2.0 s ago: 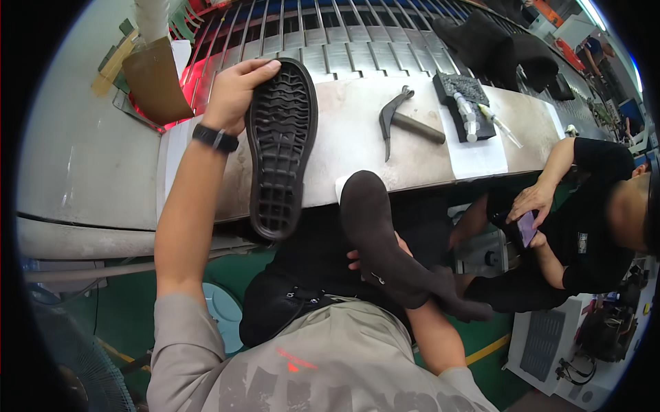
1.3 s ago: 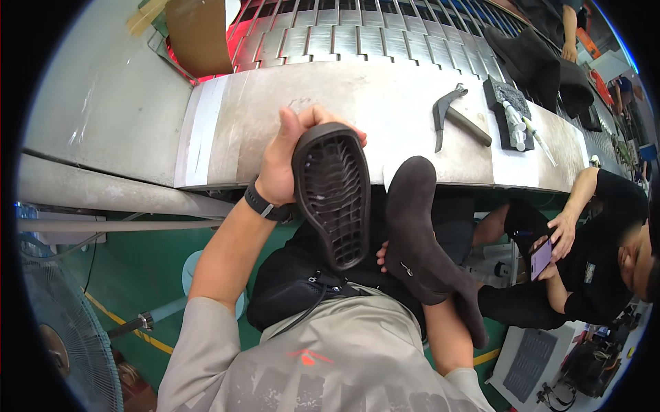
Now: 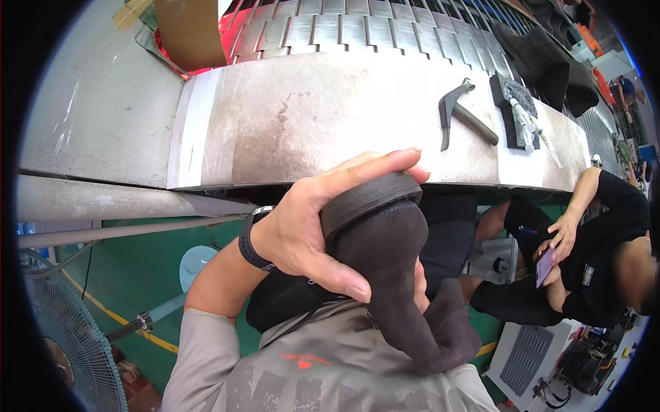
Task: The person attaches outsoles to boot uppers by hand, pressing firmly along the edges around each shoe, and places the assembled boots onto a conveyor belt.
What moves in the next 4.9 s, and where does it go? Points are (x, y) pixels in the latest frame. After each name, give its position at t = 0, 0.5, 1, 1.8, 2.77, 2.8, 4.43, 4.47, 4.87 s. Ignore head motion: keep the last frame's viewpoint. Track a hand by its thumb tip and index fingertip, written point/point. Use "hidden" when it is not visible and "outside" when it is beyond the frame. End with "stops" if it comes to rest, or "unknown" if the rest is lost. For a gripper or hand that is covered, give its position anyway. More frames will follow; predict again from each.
black rubber outsole: (369, 196) (374, 191) (378, 186) (383, 171) (412, 202) (411, 201) (396, 230) (396, 230) (391, 230)
dark suede zippered boot upper: (394, 294) (394, 290) (395, 285) (402, 266) (434, 263) (433, 263) (434, 270) (434, 271) (429, 269)
right hand: (409, 246)/(363, 268) (414, 243)/(362, 265) (420, 230)/(362, 249) (395, 237)/(357, 256) (401, 248)/(377, 268) (400, 247)/(377, 267) (416, 260)/(374, 278) (418, 261)/(374, 280) (442, 254)/(391, 265)

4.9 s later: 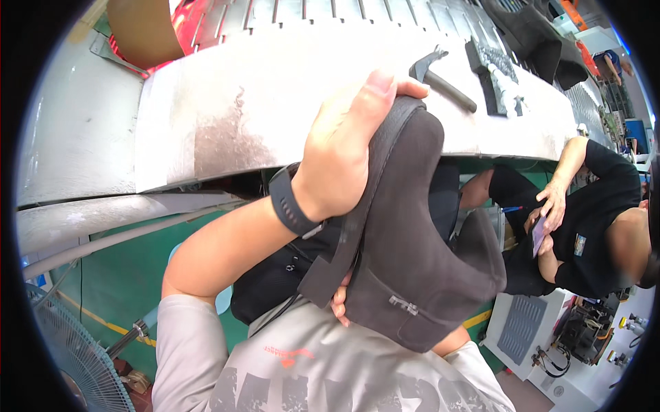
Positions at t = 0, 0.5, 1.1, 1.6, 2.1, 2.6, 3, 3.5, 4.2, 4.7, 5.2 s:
black rubber outsole: (356, 214) outside outside outside outside outside outside outside outside outside outside
dark suede zippered boot upper: (404, 252) (343, 98) (355, 4) outside (349, 9) (338, 45) (336, 8) (332, 43) (326, 50) (326, 47) (344, 13)
left hand: (376, 64)/(418, 84) (393, 36)/outside (389, 52)/outside (394, 43)/outside (371, 34)/outside (361, 29)/outside (363, 30)/outside (358, 28)/outside (356, 29)/outside (358, 24)/outside (363, 40)/outside
right hand: (420, 233)/(366, 248) (333, 59)/(371, 39) outside outside outside outside outside outside outside outside outside

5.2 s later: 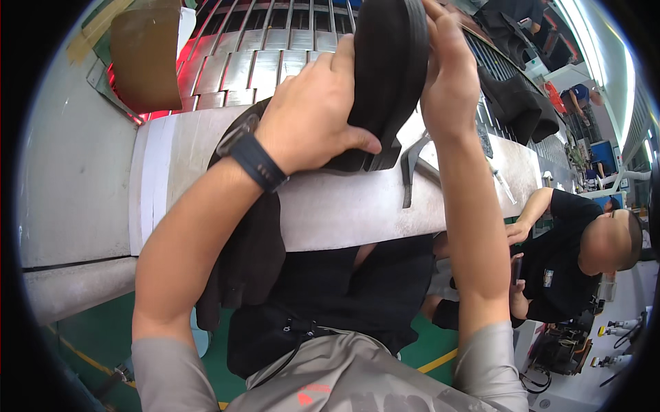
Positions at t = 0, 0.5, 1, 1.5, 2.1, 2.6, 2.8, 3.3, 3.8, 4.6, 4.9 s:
black rubber outsole: (415, 82) (415, 53) (389, 137) (391, 152) (374, 146) (377, 129) (377, 125) (404, 134) (439, 157) (418, 134) (413, 127)
dark suede zippered boot upper: (363, 108) (340, 117) (287, 175) (319, 148) (295, 137) (297, 138) (295, 142) (325, 165) (381, 139) (344, 160) (339, 157)
left hand: (375, 136)/(346, 41) (329, 120)/(318, 84) (331, 123)/(287, 21) (396, 135)/(357, 62) (373, 115)/(326, 60) (384, 111)/(314, 60) (372, 106)/(299, 59) (366, 128)/(315, 39) (373, 174)/(341, 69) (382, 128)/(334, 45) (376, 119)/(325, 38)
right hand: (435, 8)/(408, 0) (370, 63)/outside (358, 248)/(376, 194) (477, 54)/(440, 22) (463, 56)/(427, 43) (447, 47)/(411, 20) (438, 40)/(403, 15) (452, 72)/(416, 29) (472, 77)/(463, 67) (443, 37)/(416, 31) (443, 31)/(409, 21)

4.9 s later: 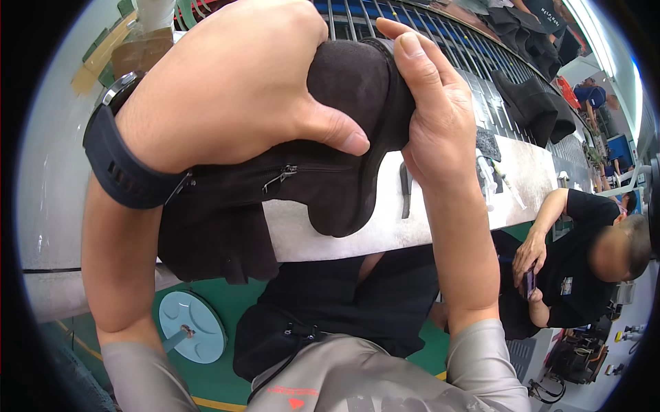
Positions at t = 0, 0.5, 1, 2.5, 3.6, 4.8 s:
black rubber outsole: (384, 139) (362, 127) (360, 133) (430, 329) (426, 310) (317, 250)
dark suede zippered boot upper: (309, 175) (297, 146) (297, 144) (373, 329) (352, 306) (288, 194)
left hand: (344, 135)/(284, 61) (360, 113)/(282, 71) (351, 108)/(285, 71) (363, 372)/(373, 348) (360, 353)/(383, 327) (315, 263)/(283, 216)
right hand: (402, 32)/(377, 27) (380, 33)/(362, 23) (354, 30)/(352, 21) (457, 361)/(448, 337) (442, 345)/(460, 335) (329, 251)/(308, 232)

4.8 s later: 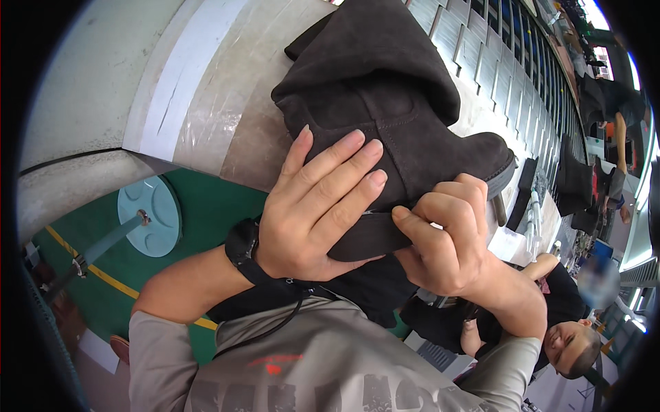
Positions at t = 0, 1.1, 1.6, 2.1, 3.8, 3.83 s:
black rubber outsole: (397, 229) (417, 214) (421, 209) (434, 198) (410, 234) (409, 232)
dark suede zippered boot upper: (392, 139) (393, 145) (394, 139) (405, 135) (390, 117) (389, 116)
left hand: (377, 236)/(381, 167) (363, 247)/(388, 168) (375, 235)/(382, 173) (400, 245)/(396, 164) (364, 198)/(406, 157) (363, 194)/(407, 154)
right hand: (402, 230)/(402, 205) (426, 225)/(456, 177) (429, 223)/(470, 169) (439, 206)/(490, 125) (419, 118)/(454, 99) (416, 118)/(452, 101)

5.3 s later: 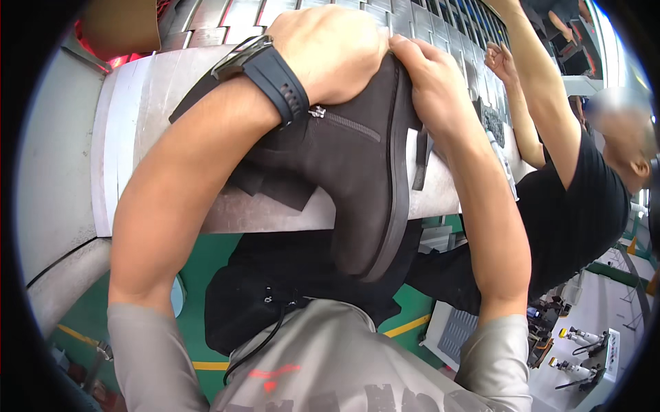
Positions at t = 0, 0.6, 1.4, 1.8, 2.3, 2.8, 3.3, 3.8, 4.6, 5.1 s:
black rubber outsole: (400, 154) (400, 158) (380, 142) (565, 208) (454, 176) (370, 161) (351, 194) (352, 207) (338, 282) (321, 291)
dark suede zippered boot upper: (330, 144) (335, 124) (321, 129) (527, 227) (467, 226) (362, 301) (337, 290) (345, 288) (414, 268) (391, 267)
left hand: (383, 36)/(338, 48) (363, 43)/(348, 44) (364, 5)/(343, 6) (592, 144)/(600, 145) (330, 174)/(363, 83) (387, 336)/(380, 292) (335, 230)/(361, 144) (332, 217)/(349, 167) (329, 106)/(332, 153) (320, 186)/(310, 174)
right hand: (397, 43)/(380, 57) (416, 60)/(414, 56) (334, 217)/(403, 155) (568, 217)/(571, 132) (434, 286)/(506, 226) (315, 287)/(341, 256) (325, 274)/(351, 257) (328, 286)/(354, 259) (410, 327)/(399, 266) (404, 342)/(391, 273)

